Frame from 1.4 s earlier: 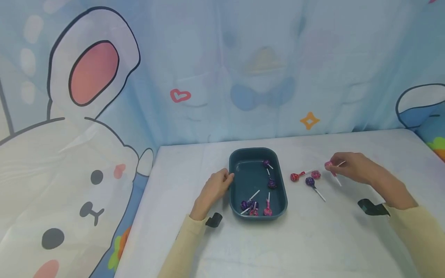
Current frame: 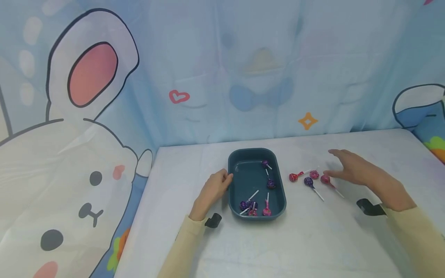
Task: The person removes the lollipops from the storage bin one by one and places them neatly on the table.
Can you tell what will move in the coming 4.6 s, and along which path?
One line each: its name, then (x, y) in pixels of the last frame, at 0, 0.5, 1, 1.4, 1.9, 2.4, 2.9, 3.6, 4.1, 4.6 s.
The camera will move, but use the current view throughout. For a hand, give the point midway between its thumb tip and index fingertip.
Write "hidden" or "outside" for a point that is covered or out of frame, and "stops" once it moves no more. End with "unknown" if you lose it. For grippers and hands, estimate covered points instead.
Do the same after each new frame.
purple lollipop: (243, 205) (243, 205) (243, 205) (243, 205) (243, 205) (243, 205) (243, 205) (243, 202) (243, 200) (242, 196)
right hand: (333, 163) (324, 157) (310, 156) (297, 157) (279, 164) (264, 177) (255, 192) (254, 200) (255, 202) (254, 196)

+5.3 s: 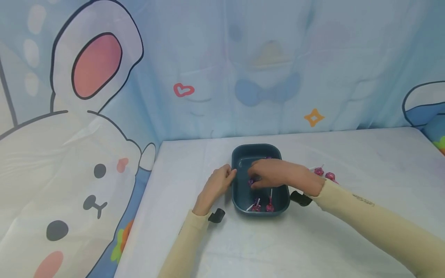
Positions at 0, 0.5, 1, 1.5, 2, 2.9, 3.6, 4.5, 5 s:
purple lollipop: (252, 181) (260, 176) (270, 171) (277, 172) (288, 171) (295, 186) stops
right hand: (263, 184) (270, 180) (280, 175) (286, 175) (298, 175) (304, 187) (303, 187) (303, 173) (291, 175)

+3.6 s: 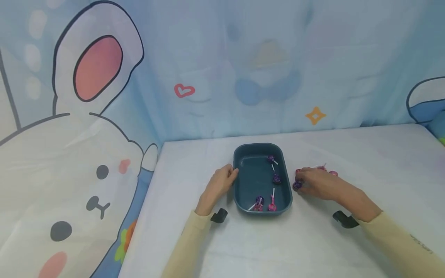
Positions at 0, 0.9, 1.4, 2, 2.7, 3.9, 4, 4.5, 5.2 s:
purple lollipop: (259, 200) (259, 200) (259, 200) (259, 200) (259, 200) (259, 196) (260, 194) (259, 188) (271, 176)
right hand: (306, 186) (305, 172) (293, 174) (278, 178) (268, 187) (270, 197) (270, 197) (270, 187) (282, 177)

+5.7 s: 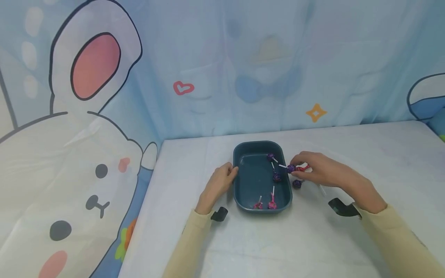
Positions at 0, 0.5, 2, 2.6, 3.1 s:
purple lollipop: (291, 168) (318, 167) (347, 174) stops
right hand: (301, 171) (328, 170) (355, 177) (354, 166) (342, 156)

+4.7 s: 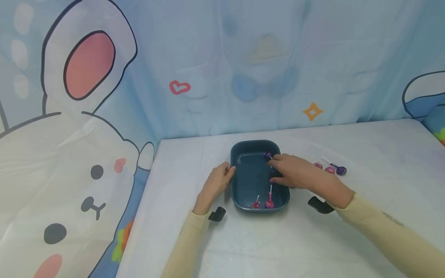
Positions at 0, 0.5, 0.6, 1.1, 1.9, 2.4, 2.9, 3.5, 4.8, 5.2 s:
pink lollipop: (257, 205) (257, 205) (257, 205) (257, 205) (255, 204) (255, 203) (257, 196) (261, 183) (285, 167) (297, 169)
right hand: (281, 173) (269, 192) (268, 195) (267, 201) (265, 204) (266, 203) (267, 196) (272, 186) (296, 171) (309, 171)

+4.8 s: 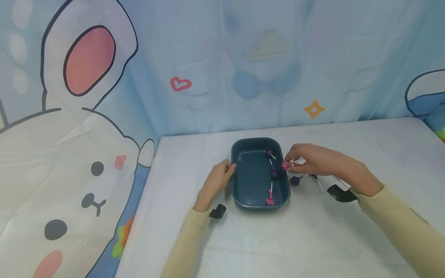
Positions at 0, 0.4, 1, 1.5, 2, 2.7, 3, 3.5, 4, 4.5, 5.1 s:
pink lollipop: (286, 165) (298, 167) (314, 169) (324, 177) (329, 183) stops
right hand: (297, 169) (310, 169) (324, 170) (333, 178) (336, 185) (334, 179) (335, 170) (328, 162) (320, 160) (307, 160) (294, 168)

